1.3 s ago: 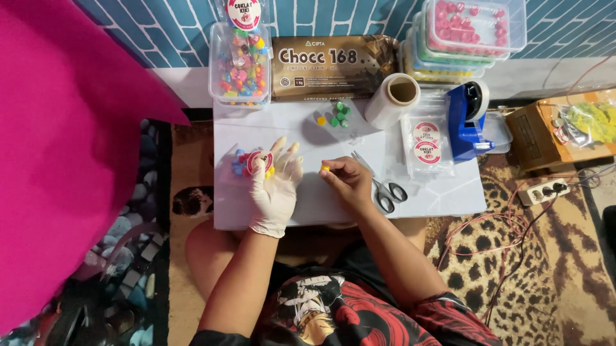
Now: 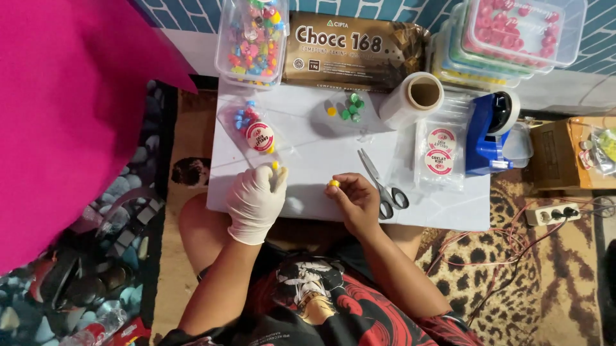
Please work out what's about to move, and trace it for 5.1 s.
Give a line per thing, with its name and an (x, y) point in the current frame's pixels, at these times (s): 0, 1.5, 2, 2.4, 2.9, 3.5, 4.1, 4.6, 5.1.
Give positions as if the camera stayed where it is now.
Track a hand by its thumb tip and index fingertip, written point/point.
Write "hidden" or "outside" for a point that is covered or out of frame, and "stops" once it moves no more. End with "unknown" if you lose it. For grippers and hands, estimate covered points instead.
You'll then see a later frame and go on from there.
small yellow candy: (334, 184) (341, 207) (352, 201) (345, 206) (344, 205) (346, 210) (342, 209) stops
left hand: (284, 172)/(267, 178) (349, 210)/(341, 185) (350, 219)/(334, 189) (339, 208)/(337, 194) (346, 213)/(343, 204) (344, 218)/(340, 204) (341, 211)/(339, 211) (351, 210)/(363, 207) (335, 208)/(335, 217)
right hand: (330, 188)/(335, 178) (354, 210)/(348, 201) (360, 201)/(355, 198) (351, 209)/(350, 202) (347, 212)/(345, 200) (351, 213)/(350, 204) (338, 218)/(343, 203) (347, 217)/(346, 202) (327, 218)/(325, 204)

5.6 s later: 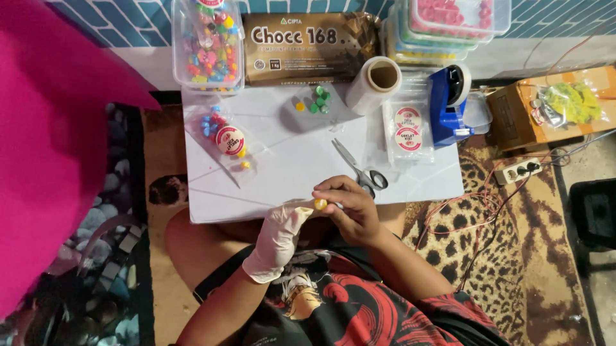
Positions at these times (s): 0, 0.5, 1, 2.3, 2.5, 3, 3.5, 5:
small yellow candy: (320, 204) (322, 204) (337, 207) (329, 175) (329, 175) (330, 176) (326, 172) (352, 204)
left hand: (315, 202)/(326, 202) (334, 203)/(334, 201) (335, 208)/(340, 203) (332, 176)/(337, 174) (332, 177)/(335, 175) (333, 178)/(335, 175) (337, 176)/(334, 175) (356, 233)/(356, 197)
right hand: (325, 207)/(314, 192) (326, 209)/(320, 195) (345, 212)/(343, 199) (476, 130)/(469, 136) (471, 139)/(466, 143) (452, 147)/(448, 148) (435, 185)/(444, 165) (360, 209)/(372, 205)

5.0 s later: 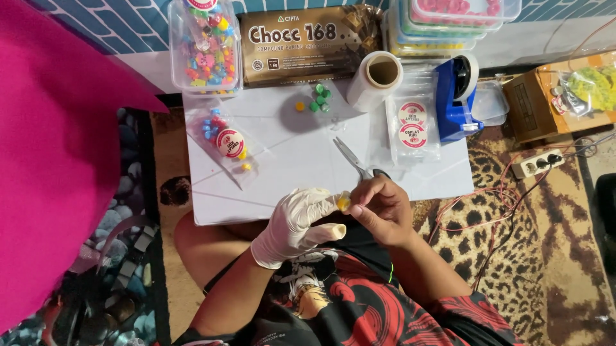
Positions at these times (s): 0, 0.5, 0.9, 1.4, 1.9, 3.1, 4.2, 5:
small yellow candy: (344, 204) (344, 202) (336, 199) (329, 181) (333, 170) (316, 173) (311, 181) (312, 180)
left hand: (347, 234)/(348, 197) (352, 233)/(347, 198) (346, 233)/(337, 197) (341, 214)/(328, 180) (325, 184)/(304, 148) (304, 185)/(311, 149) (326, 179)/(321, 171) (324, 180)/(320, 168)
right hand: (352, 209)/(365, 204) (348, 206)/(367, 203) (336, 203)/(353, 197) (328, 185)/(330, 177) (332, 170)/(332, 170) (317, 173)/(316, 176) (311, 180)/(315, 186) (313, 179)/(315, 187)

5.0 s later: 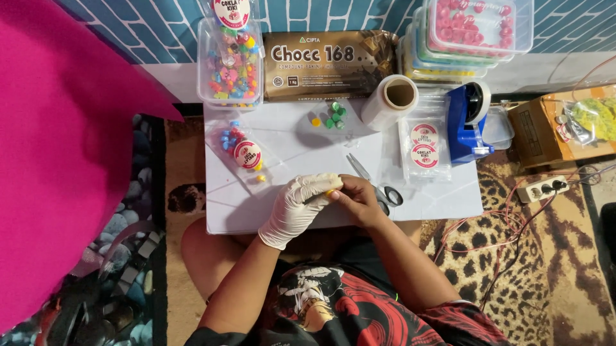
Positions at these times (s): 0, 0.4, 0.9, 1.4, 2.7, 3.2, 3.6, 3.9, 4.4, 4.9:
small yellow candy: (329, 192) (335, 190) (331, 183) (334, 190) hidden (328, 193) (324, 189) (332, 184) (280, 195) (270, 181)
left hand: (341, 193)/(339, 181) (333, 196)/(320, 153) (326, 189)/(322, 158) (325, 185)/(332, 178) (329, 190)/(325, 195) (320, 183)/(324, 190) (324, 182)/(322, 190) (309, 197)/(313, 198) (265, 202)/(246, 183) (257, 204)/(241, 185)
right hand: (329, 192)/(331, 200) (337, 185)/(335, 195) (332, 188)/(330, 172) (326, 197)/(335, 184) (319, 200)/(322, 179) (325, 198)/(330, 185) (319, 196)/(324, 180) (328, 189)/(330, 175) (277, 203)/(276, 193) (262, 187)/(264, 181)

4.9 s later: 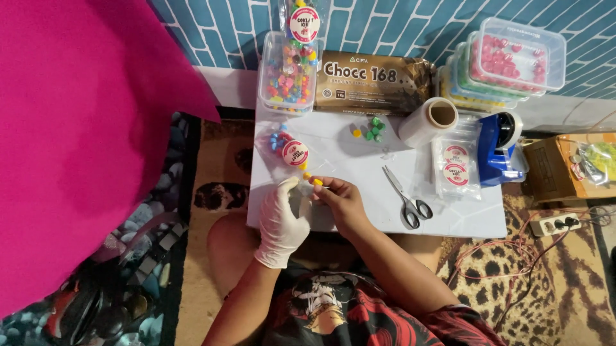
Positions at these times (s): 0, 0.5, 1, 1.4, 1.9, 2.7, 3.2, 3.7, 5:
clear labelled bag of colourful candies: (293, 153) (294, 179) (309, 187) (315, 192) (304, 181) (287, 159) stops
small yellow candy: (318, 182) (338, 208) (345, 206) hidden hidden hidden hidden hidden hidden
small yellow candy: (357, 133) (357, 133) (357, 133) (357, 133) (357, 133) (352, 161) (349, 179) (355, 176) (359, 173)
left hand: (306, 202)/(296, 181) (286, 187)/(313, 157) (324, 204)/(335, 163) (335, 206)/(347, 175) (322, 192)/(338, 167) (292, 165)/(313, 146) (297, 166)/(304, 151) (296, 164)/(307, 150) (299, 165)/(310, 150)
right hand: (312, 186)/(311, 182) (341, 214)/(332, 206) (341, 214)/(344, 198) (338, 209)/(342, 198) (348, 219)/(331, 194) (356, 138)/(352, 135) (349, 183)/(351, 176) (355, 176)/(354, 168) (363, 175)/(363, 162)

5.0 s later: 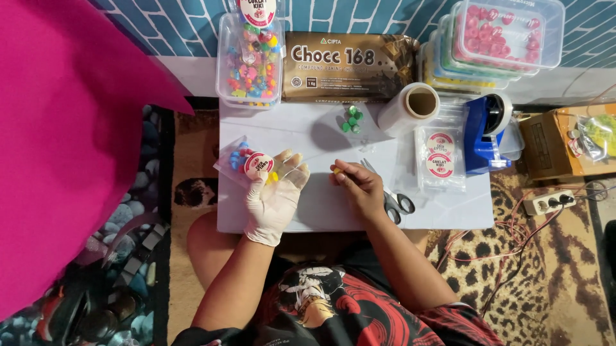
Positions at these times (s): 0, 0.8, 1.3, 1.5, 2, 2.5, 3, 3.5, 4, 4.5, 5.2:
clear labelled bag of colourful candies: (257, 166) (258, 167) (258, 169) (254, 170) (257, 171) (254, 167) (267, 153) stops
small yellow candy: (337, 171) (315, 199) (287, 187) (276, 182) hidden hidden hidden hidden hidden hidden hidden
green candies on clear plastic wrap: (351, 119) (351, 119) (351, 119) (351, 119) (351, 119) (351, 119) (351, 119) (347, 129) (339, 140) stops
left hand: (264, 174)/(277, 156) (266, 173)/(286, 152) (274, 177)/(287, 156) (269, 174)/(283, 154) (271, 175)/(287, 154) (264, 176)/(286, 148) (288, 189)/(304, 182) (299, 205)/(304, 204) (300, 208)/(305, 205) (298, 209)/(304, 206) (302, 213)/(307, 207)
right hand: (339, 176)/(338, 161) (310, 205)/(314, 188) (298, 191)/(306, 198) (297, 197)/(291, 185) (292, 210)/(287, 184) (283, 220)/(271, 187) (299, 187)/(297, 165) (341, 138)/(353, 110) (336, 145)/(337, 134) (359, 153)/(360, 147) (362, 163)/(353, 172)

